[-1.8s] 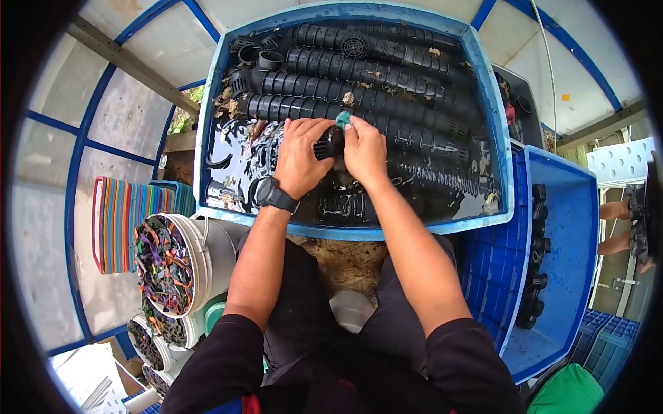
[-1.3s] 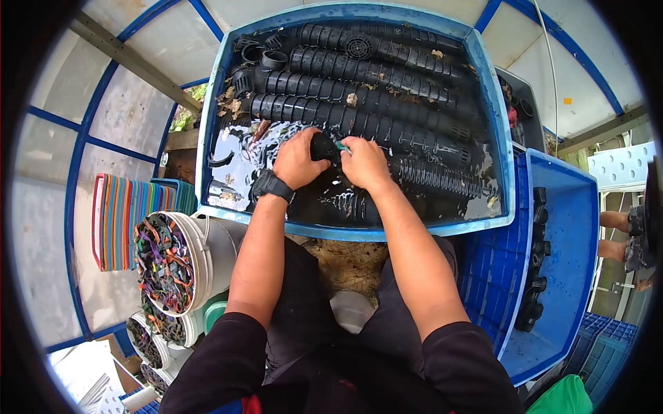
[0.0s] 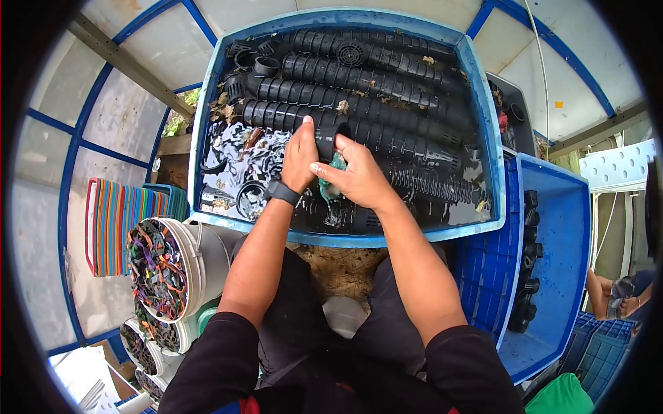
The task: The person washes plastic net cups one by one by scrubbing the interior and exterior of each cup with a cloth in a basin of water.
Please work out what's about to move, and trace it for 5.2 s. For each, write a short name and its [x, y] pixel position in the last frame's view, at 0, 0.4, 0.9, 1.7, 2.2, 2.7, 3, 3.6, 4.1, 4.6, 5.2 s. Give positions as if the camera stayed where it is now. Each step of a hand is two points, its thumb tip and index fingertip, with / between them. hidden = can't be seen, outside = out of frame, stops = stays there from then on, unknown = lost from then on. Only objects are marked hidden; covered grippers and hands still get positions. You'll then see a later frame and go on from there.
green and white cloth: [331, 178] [332, 165] [326, 176] [351, 141] [367, 119] [351, 124] [342, 128] [362, 135] [339, 123] [352, 144] [354, 151]
black plastic net cup: [329, 139] [316, 147] [321, 138] [319, 133] [297, 121] [315, 140] [325, 144] [328, 146] [328, 149] [321, 129] [329, 136]
left hand: [317, 137]/[306, 121] [299, 114]/[314, 130] [309, 118]/[318, 132] [314, 114]/[322, 125] [272, 102]/[300, 109] [315, 127]/[317, 122] [330, 155]/[323, 128] [344, 163]/[321, 135] [330, 155]/[326, 134] [340, 142]/[310, 114] [317, 118]/[320, 132]
right hand: [316, 167]/[320, 150] [311, 167]/[307, 150] [317, 159]/[313, 145] [328, 163]/[314, 138] [359, 136]/[371, 108] [340, 168]/[335, 163] [348, 129]/[346, 122] [374, 121]/[369, 114] [340, 136]/[340, 130] [366, 126]/[357, 122] [320, 156]/[318, 152]

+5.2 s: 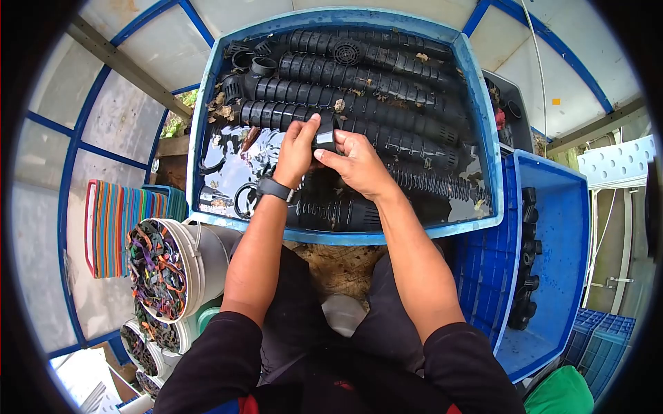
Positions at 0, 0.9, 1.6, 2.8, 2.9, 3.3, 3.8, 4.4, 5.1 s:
green and white cloth: [350, 149] [353, 163] [363, 140] [323, 157] [320, 159] [329, 166] [335, 173] [341, 149] [389, 137]
black plastic net cup: [325, 135] [331, 125] [286, 123] hidden hidden hidden hidden hidden hidden
black plastic net cup: [346, 53] [346, 53] [346, 53] [353, 48] [343, 44] [302, 163] [299, 166] [326, 155] [340, 150]
left hand: [313, 117]/[316, 130] [316, 106]/[317, 125] [256, 104]/[288, 99] [360, 56]/[338, 39] [353, 45]/[335, 35] [295, 158]/[291, 143] [307, 176]/[295, 157] [333, 166]/[324, 137] [347, 163]/[341, 129]
right hand: [316, 154]/[314, 150] [346, 117]/[335, 123] [378, 114]/[370, 118] [316, 161]/[315, 156] [321, 162]/[320, 155] [342, 169]/[342, 162] [339, 161]/[343, 158] [337, 154]/[340, 151] [405, 111]/[398, 110]

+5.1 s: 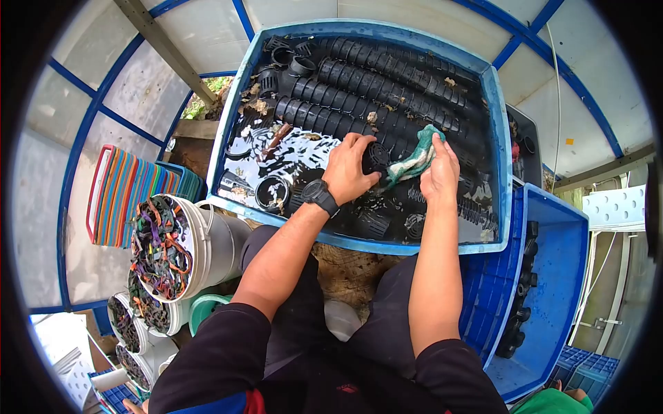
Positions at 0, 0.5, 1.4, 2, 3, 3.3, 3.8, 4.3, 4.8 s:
green and white cloth: [416, 155] [398, 149] [401, 172] hidden [387, 165] [363, 170] [365, 148] [370, 158] [375, 143]
black plastic net cup: [374, 159] [378, 160] [387, 160] hidden [341, 163] [342, 171] [344, 151] [355, 152] [354, 141]
left hand: [375, 173]/[374, 140] [390, 173]/[381, 135] [302, 109]/[305, 113] unknown
right hand: [434, 133]/[428, 131] [386, 143]/[388, 141] [399, 143]/[404, 150] unknown

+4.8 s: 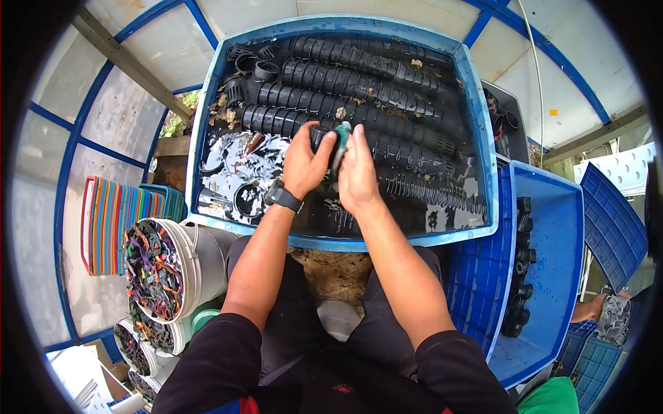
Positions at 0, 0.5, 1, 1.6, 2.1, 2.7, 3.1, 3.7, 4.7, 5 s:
green and white cloth: [341, 141] [352, 127] [342, 135] [341, 153] [349, 149] [333, 180] [359, 156] [352, 144] [363, 150] [361, 150]
black plastic net cup: [322, 141] [343, 149] [318, 137] [322, 140] [338, 158] [321, 136] [325, 144] [334, 154] [321, 131] [331, 131]
left hand: [337, 141]/[322, 127] [353, 159]/[342, 130] [339, 140]/[319, 125] [345, 148]/[321, 128] [354, 174]/[338, 144] [332, 156]/[321, 113] [327, 160]/[329, 124] [335, 169]/[337, 137] [328, 148]/[313, 113] [338, 152]/[324, 116]
right hand: [365, 127]/[340, 128] [388, 123]/[346, 119] [384, 126]/[337, 122] [362, 129]/[341, 131] [363, 131]/[346, 132] [345, 166]/[338, 157] [366, 128]/[360, 139] [364, 130]/[359, 130] [391, 123]/[379, 119] [388, 126]/[376, 123]

